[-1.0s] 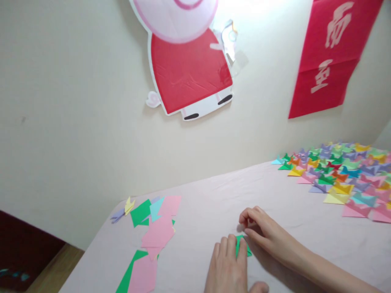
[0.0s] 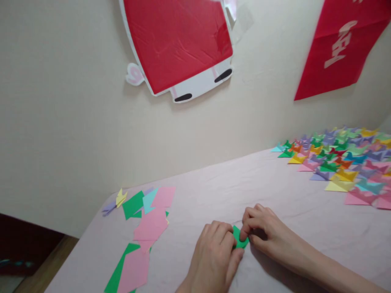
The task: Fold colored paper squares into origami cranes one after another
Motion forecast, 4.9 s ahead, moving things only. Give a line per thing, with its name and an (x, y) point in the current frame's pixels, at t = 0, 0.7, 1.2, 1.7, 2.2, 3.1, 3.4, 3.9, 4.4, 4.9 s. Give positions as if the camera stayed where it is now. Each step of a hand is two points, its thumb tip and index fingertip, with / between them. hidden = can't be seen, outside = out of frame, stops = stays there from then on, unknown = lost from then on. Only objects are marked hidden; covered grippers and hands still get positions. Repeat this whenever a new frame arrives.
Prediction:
left hand: (236, 249)/(240, 248) (230, 239)/(232, 243) (225, 233)/(231, 236) (229, 238)/(234, 235) (229, 238)/(234, 235) (227, 245)/(235, 237) (224, 248)/(232, 234) (235, 246)/(237, 234) (232, 241)/(229, 223) (227, 258)/(239, 247)
right hand: (254, 235)/(243, 244) (243, 234)/(246, 242) (241, 232)/(243, 241) (245, 231)/(243, 239) (246, 236)/(240, 238) (246, 235)/(240, 237) (250, 235)/(240, 238) (253, 235)/(240, 233) (239, 238)/(241, 240) (244, 237)/(237, 246)

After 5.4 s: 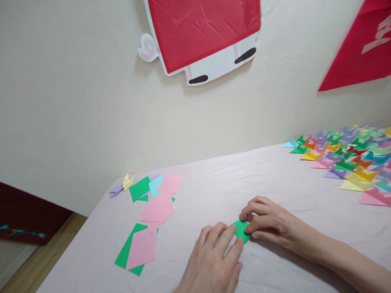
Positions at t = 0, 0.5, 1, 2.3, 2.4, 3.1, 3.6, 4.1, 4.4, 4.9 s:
green folded origami paper: (241, 231) (239, 230) (239, 229) (240, 230) (240, 229) (238, 225) (236, 237) (236, 235) (232, 235) (233, 235)
left hand: (237, 260)/(244, 243) (239, 257)/(244, 248) (240, 258)/(248, 242) (240, 255)/(244, 242) (240, 255)/(243, 242) (257, 281)/(243, 237) (234, 245)/(234, 241) (238, 240)/(236, 243) (227, 234)/(229, 239) (223, 236)/(229, 239)
right hand: (249, 235)/(247, 240) (244, 223)/(249, 232) (244, 224)/(248, 232) (257, 229)/(242, 225) (258, 227)/(242, 225) (247, 218)/(244, 220) (245, 233)/(244, 239) (244, 236)/(242, 237) (240, 230)/(242, 237) (241, 228)/(242, 235)

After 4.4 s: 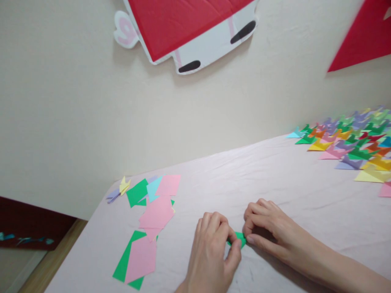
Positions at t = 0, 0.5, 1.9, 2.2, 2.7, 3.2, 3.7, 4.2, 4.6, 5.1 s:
green folded origami paper: (238, 240) (238, 240) (241, 240) (241, 241) (240, 239) (240, 239) (239, 244) (235, 239) (234, 243) (231, 236)
left hand: (232, 239)/(235, 246) (228, 241)/(235, 245) (229, 244)/(238, 238) (229, 243)/(238, 239) (235, 251)/(236, 237) (237, 253)/(237, 238) (233, 256)/(235, 244) (229, 234)/(233, 230) (230, 237)/(233, 244) (228, 230)/(228, 235)
right hand: (246, 234)/(249, 242) (247, 232)/(249, 239) (254, 238)/(244, 240) (252, 234)/(245, 239) (253, 230)/(242, 234) (253, 229)/(241, 230) (256, 238)/(244, 237) (239, 236)/(244, 244) (239, 238)/(247, 249) (238, 239)/(247, 250)

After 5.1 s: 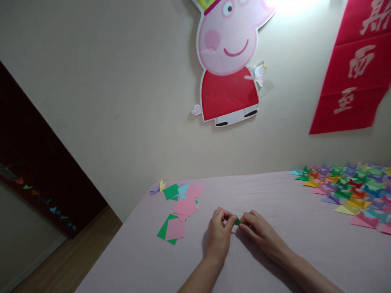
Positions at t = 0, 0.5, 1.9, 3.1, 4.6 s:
green folded origami paper: (236, 221) (236, 217) (243, 223) (241, 230) (243, 229)
left hand: (234, 217)/(234, 221) (232, 212)/(231, 217) (235, 228)/(241, 226) (231, 227)/(240, 229) (241, 226)/(240, 226)
right hand: (240, 223)/(246, 232) (241, 221)/(241, 226) (242, 223)/(240, 221) (254, 235)/(243, 236) (253, 220)/(250, 223)

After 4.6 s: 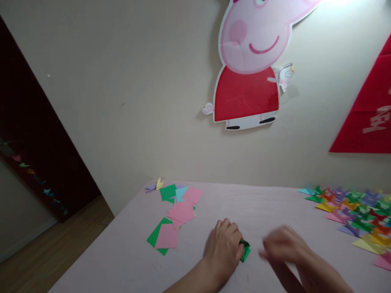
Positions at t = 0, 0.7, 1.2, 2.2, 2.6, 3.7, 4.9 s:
green folded origami paper: (244, 250) (243, 248) (243, 247) (243, 249) (242, 249) (241, 234) (239, 235)
left hand: (242, 245)/(242, 245) (240, 240)/(238, 243) (241, 239)/(239, 243) (238, 232)/(238, 242) (240, 231)/(240, 241) unknown
right hand: (262, 246)/(258, 249) (247, 238)/(250, 246) (249, 244)/(248, 244) (246, 241)/(246, 244) (247, 241)/(246, 243) (243, 229)/(238, 230) (244, 224)/(239, 228)

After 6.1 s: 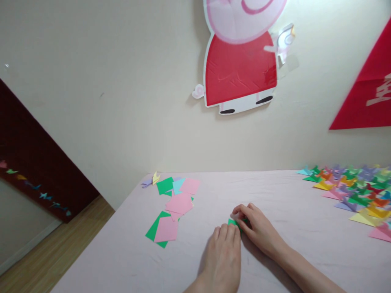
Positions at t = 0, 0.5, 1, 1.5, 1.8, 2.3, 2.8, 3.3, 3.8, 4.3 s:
green folded origami paper: (234, 224) (234, 224) (237, 225) (237, 224) (235, 224) (234, 228) (233, 224) (239, 228) (239, 233) (239, 233)
left hand: (232, 248)/(237, 228) (237, 251)/(239, 227) (237, 252)/(239, 228) (239, 250)/(240, 227) (242, 249)/(240, 227) (229, 248)/(228, 229) (254, 252)/(240, 224) (242, 243)/(235, 221) (227, 233)/(236, 219) (231, 244)/(242, 237)
right hand: (239, 218)/(233, 217) (239, 216)/(235, 219) (241, 215)/(240, 209) (251, 213)/(240, 203) (241, 215)/(237, 203) (242, 215)/(233, 204) (243, 215)/(233, 203) (249, 218)/(240, 220) (241, 221)/(236, 216) (247, 241)/(243, 244)

